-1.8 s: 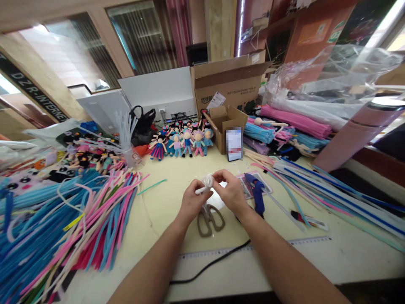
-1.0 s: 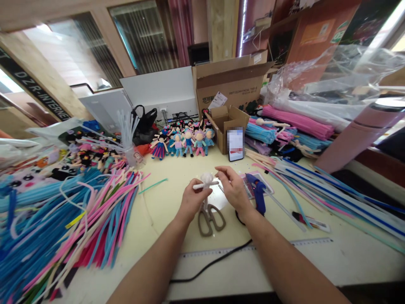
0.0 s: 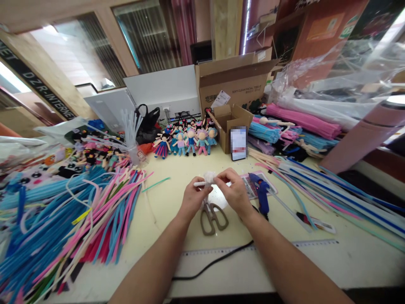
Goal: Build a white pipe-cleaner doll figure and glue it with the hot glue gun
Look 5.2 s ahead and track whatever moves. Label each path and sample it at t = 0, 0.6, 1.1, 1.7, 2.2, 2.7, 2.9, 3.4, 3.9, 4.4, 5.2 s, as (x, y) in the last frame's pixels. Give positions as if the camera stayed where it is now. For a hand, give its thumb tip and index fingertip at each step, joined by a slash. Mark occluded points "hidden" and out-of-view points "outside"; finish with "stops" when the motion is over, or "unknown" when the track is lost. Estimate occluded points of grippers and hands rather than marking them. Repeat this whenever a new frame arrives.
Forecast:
white pipe-cleaner doll figure: (209, 183) (206, 179) (209, 180) (210, 180) (201, 178) (199, 177) (201, 178) (203, 178) (206, 182) (205, 179) (210, 184)
left hand: (212, 187)/(206, 187) (209, 183)/(210, 183) (212, 184)/(212, 184) (211, 185)/(210, 183) (201, 177)/(205, 177) (199, 176)/(203, 176) (200, 178)/(206, 177) (207, 182)/(209, 183) (209, 184)/(209, 183) (207, 182)/(208, 182) (214, 188)/(213, 191)
right hand: (217, 178)/(218, 182) (220, 174)/(218, 174) (217, 176)/(216, 179) (217, 177)/(217, 181) (215, 179)/(217, 180) (211, 181)/(212, 187) (205, 188)/(205, 188) (205, 188)/(207, 190) (206, 185)/(205, 185) (206, 186)/(207, 180) (214, 179)/(218, 167)

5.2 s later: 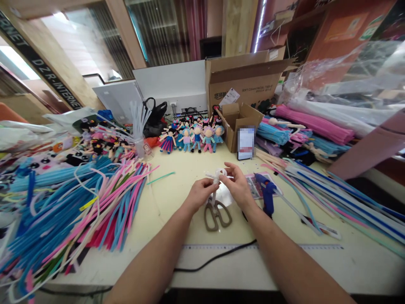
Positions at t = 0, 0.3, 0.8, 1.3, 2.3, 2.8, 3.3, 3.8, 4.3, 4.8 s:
white pipe-cleaner doll figure: (216, 181) (218, 180) (206, 172) (207, 176) (202, 179) (201, 177) (202, 177) stops
left hand: (220, 185)/(218, 188) (219, 185)/(217, 188) (211, 175)/(209, 174) (213, 176)/(212, 174) (206, 185)/(206, 176) (206, 184)/(206, 174) (207, 184)/(207, 175) (208, 184)/(208, 175) stops
right hand: (221, 176)/(224, 164) (222, 173)/(224, 164) (204, 192)/(199, 187) (275, 288)/(263, 275) (333, 225)/(326, 217) (357, 187)/(345, 184) (340, 182)/(327, 178) (342, 178)/(337, 182) (292, 178)/(286, 177) (289, 170)/(287, 171)

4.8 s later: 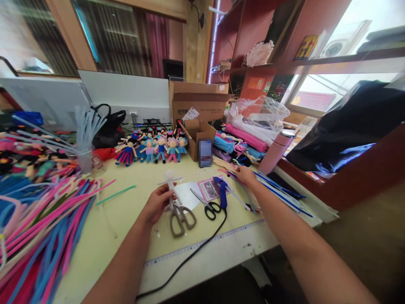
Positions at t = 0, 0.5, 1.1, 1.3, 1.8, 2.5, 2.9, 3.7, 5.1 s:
off-white pipe cleaner: hidden (251, 174) (282, 164) (318, 130) (234, 155) (224, 158) (227, 162) hidden hidden
bunch of cream pipe cleaners: hidden hidden hidden hidden (241, 166) (241, 166) (244, 164) (243, 139) (256, 167)
right hand: (236, 173)/(236, 174) (246, 180)/(248, 181) (275, 163)/(273, 167) (306, 139)/(297, 139) (233, 157)/(233, 159) (222, 161)/(225, 162) (226, 167)/(226, 164) (237, 133)/(237, 135) (247, 164)/(247, 164)

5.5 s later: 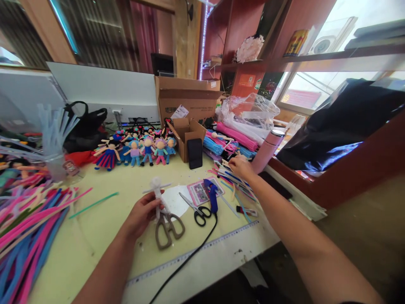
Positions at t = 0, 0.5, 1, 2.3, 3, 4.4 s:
right hand: (232, 164)/(230, 164) (227, 170)/(226, 170) (231, 143)/(232, 143) (242, 183)/(241, 184) (251, 189)/(251, 191) (232, 186)/(233, 183)

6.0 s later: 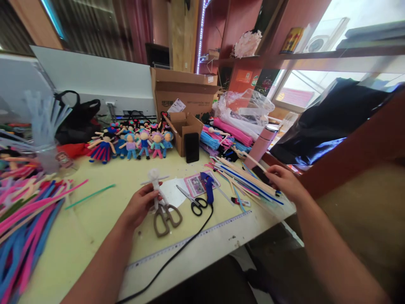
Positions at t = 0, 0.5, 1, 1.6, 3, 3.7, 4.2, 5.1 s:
white pipe-cleaner doll figure: (156, 185) (153, 186) (141, 183) (154, 175) (155, 184) stops
blue hot glue gun: (208, 184) (208, 184) (208, 184) (210, 182) (172, 186) stops
cream pipe cleaner: (269, 173) (195, 256) (175, 236) stops
left hand: (160, 192)/(161, 184) (157, 192)/(158, 184) (146, 189)/(147, 181) (156, 179)/(160, 175) (151, 185)/(151, 183) (150, 187)/(150, 188) stops
right hand: (266, 174)/(267, 176) (187, 249)/(188, 245) (200, 202)/(204, 207) (205, 185)/(208, 190) (171, 191)/(175, 189) (171, 192)/(175, 190) (172, 191)/(177, 190) (174, 189)/(178, 190)

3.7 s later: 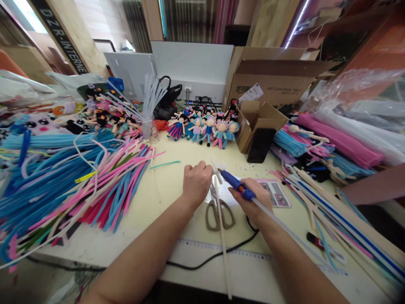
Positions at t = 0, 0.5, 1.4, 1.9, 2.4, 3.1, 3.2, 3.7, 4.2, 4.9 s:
blue hot glue gun: (237, 185) (238, 185) (238, 184) (240, 183) (241, 183) (242, 182) (242, 182) (243, 181) (244, 181) (246, 178)
left hand: (210, 173)/(210, 174) (210, 174)/(211, 175) (212, 175)/(211, 175) (212, 176)/(212, 176) (214, 176)/(212, 175) (220, 175)/(217, 174) (219, 174)/(217, 174) (219, 173)/(218, 172) (220, 173)/(218, 172) (218, 174)/(213, 172)
right hand: (232, 189)/(236, 188) (232, 187)/(237, 189) (235, 187)/(238, 189) (234, 186)/(240, 190) (235, 185)/(241, 190) (236, 184)/(241, 190) (236, 184)/(241, 189) (235, 183)/(244, 191) (236, 183)/(245, 191) (237, 181)/(238, 183)

